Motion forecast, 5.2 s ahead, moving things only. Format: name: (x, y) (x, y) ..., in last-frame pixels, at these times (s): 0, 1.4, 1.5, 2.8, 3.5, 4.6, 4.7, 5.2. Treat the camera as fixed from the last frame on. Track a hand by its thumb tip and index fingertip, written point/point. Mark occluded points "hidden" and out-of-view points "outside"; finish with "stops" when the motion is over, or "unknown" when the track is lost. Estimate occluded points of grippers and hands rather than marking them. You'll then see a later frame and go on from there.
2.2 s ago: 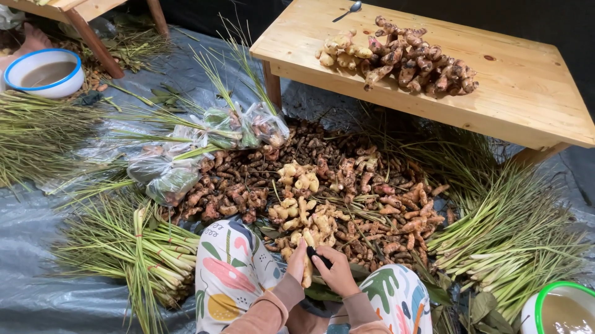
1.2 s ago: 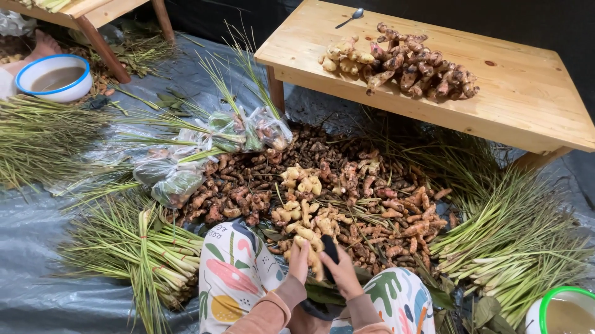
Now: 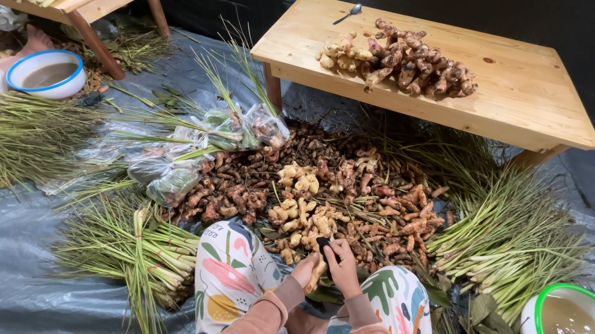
black cloth: (324, 248) (314, 260) (315, 261) (310, 264) (324, 258) (330, 254) (330, 253) (353, 250)
long pale ginger root: (316, 267) (305, 263) (305, 263) (299, 255) (311, 259) (314, 263) (314, 263) (326, 250)
left hand: (314, 252)/(318, 267) (298, 240)/(310, 255) (299, 241)/(311, 253) (292, 241)/(303, 245) (304, 243)/(313, 241) (311, 242)/(305, 273) (313, 242)/(306, 274) (325, 250)/(329, 256)
right hand: (326, 250)/(324, 246) (313, 264)/(310, 260) (314, 264)/(313, 259) (310, 265)/(309, 262) (316, 258)/(314, 262) (324, 253)/(325, 237) (325, 252)/(326, 239) (361, 240)/(350, 240)

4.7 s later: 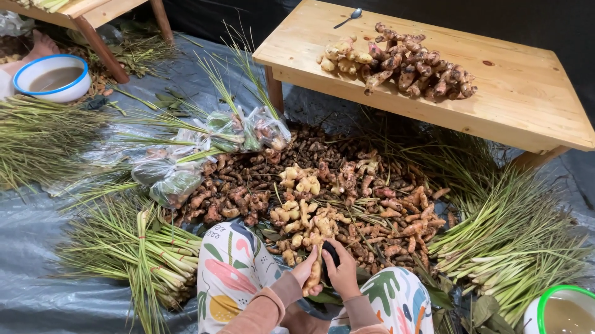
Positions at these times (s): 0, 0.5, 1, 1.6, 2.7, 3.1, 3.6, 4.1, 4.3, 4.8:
black cloth: (330, 254) (353, 251) (344, 250) (344, 256) (337, 279) (346, 279) (379, 164) hidden hidden hidden
long pale ginger root: (314, 264) (326, 252) (323, 253) (326, 258) (318, 262) (323, 251) (373, 122) (362, 61) (358, 55) (357, 50)
left hand: (313, 244)/(307, 275) (325, 251)/(329, 258) (326, 254)/(330, 257) (329, 258)/(331, 261) (316, 266)/(312, 271) (273, 232)/(266, 215) (270, 226)/(268, 225) (274, 226)/(271, 220) (273, 228)/(270, 220) (268, 223)/(267, 220)
right hand: (325, 253)/(326, 241) (361, 241)/(350, 242) (342, 244)/(344, 236) (343, 246)/(344, 239) (325, 266)/(323, 260) (342, 266)/(341, 258) (385, 144)/(388, 143) (370, 70)/(384, 69) (372, 67)/(381, 61) (358, 193)/(363, 187)

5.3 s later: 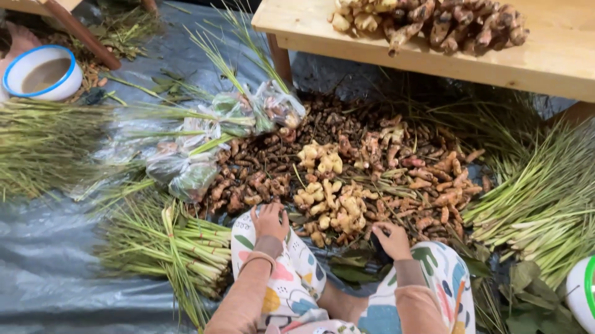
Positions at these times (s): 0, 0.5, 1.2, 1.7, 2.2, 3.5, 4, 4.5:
black cloth: (377, 243) (371, 235) (368, 234) (383, 222) (353, 224) (355, 241) (359, 234) (365, 237)
knobby pale ginger root: (311, 153) (311, 153) (308, 157) (325, 195) (333, 224) (333, 233) (343, 247) (342, 240)
left hand: (284, 210)/(284, 210) (313, 205)/(311, 201) (316, 171)/(307, 167) (324, 190)/(322, 187) (329, 216)/(330, 215) (315, 209)/(335, 214) (342, 222)/(345, 232) (338, 217)/(341, 223)
right hand: (373, 229)/(374, 225) (367, 225)/(369, 222) (364, 220)/(363, 219) (397, 204)/(385, 203) (349, 221)/(347, 216) (358, 238)/(353, 232) (357, 223)/(353, 226) (361, 226)/(360, 217)

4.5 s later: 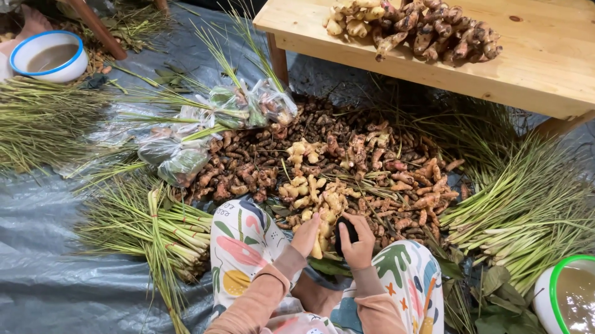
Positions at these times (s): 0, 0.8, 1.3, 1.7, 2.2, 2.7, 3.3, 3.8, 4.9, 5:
black cloth: (345, 233) (358, 230) (341, 237) (349, 246) (345, 239) (352, 238) (341, 233) (348, 240) (341, 230) (333, 229)
knobby pale ginger root: (322, 234) (332, 243) (326, 242) (332, 244) (327, 245) (332, 231) (324, 223) (324, 227) (319, 223) (316, 223)
left hand: (320, 212)/(325, 221) (330, 224)/(337, 234) (333, 228)/(335, 228) (332, 225)/(338, 238) (327, 222)/(338, 236) (327, 228)/(330, 229) (333, 222)/(324, 208) (319, 213)/(326, 213) (307, 213)/(325, 212) (313, 216)/(326, 213)
right hand: (342, 222)/(341, 213) (358, 215)/(352, 217) (336, 219)/(336, 234) (350, 219)/(345, 229) (337, 222)/(332, 226) (372, 210)/(350, 209) (332, 221)/(340, 221) (364, 227)/(360, 210) (340, 227)/(340, 217) (335, 233)/(329, 218)

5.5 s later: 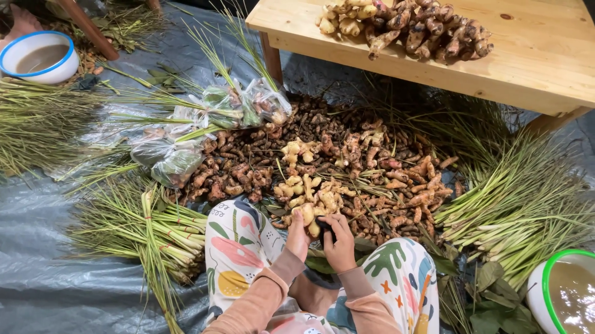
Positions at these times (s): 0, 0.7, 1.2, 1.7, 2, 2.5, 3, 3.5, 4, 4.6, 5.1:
black cloth: (325, 230) (326, 231) (329, 235) (333, 231) (351, 228) (335, 234) (330, 238) (330, 242) (345, 250) (350, 214) (354, 186)
knobby pale ginger root: (308, 219) (311, 214) (307, 211) (316, 230) (328, 224) (326, 224) (322, 242) (320, 241) (312, 235) (313, 229) (334, 157)
left hand: (295, 210)/(306, 204) (309, 206)/(309, 200) (278, 205)/(302, 194) (304, 216)/(324, 211) (319, 222)/(323, 214) (313, 218)/(332, 221) (317, 228)/(329, 238) (310, 222)/(319, 227) (295, 216)/(316, 232) (296, 206)/(316, 223) (310, 198)/(308, 204)
right hand: (328, 227)/(317, 219) (329, 229)/(319, 218) (332, 235)/(323, 227) (327, 227)/(326, 222) (346, 221)/(346, 220) (337, 231)/(331, 218) (331, 229)/(330, 223) (326, 232)/(325, 224) (343, 233)/(337, 227) unknown

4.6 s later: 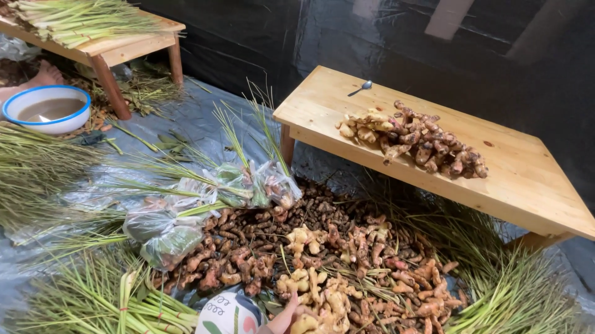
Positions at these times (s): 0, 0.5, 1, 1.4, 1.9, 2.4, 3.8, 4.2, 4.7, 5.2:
black cloth: (356, 311) (361, 277) (365, 290) (368, 300) (372, 311) (370, 303) (367, 309) (369, 309) (343, 305) (346, 309)
knobby pale ginger root: (311, 323) (340, 244) (324, 107) stops
small pale ginger root: (300, 238) (300, 238) (300, 238) (300, 238) (300, 238) (300, 238) (297, 226) (296, 242) (320, 305) (325, 316)
left hand: (294, 292)/(313, 314) (307, 281)/(305, 288) (317, 290)/(311, 296) (311, 281)/(308, 287) (307, 271)/(305, 274) (301, 292)/(300, 290) (290, 237)/(287, 223) (288, 240)/(285, 235) (320, 298)/(316, 295) (325, 308)/(306, 299)

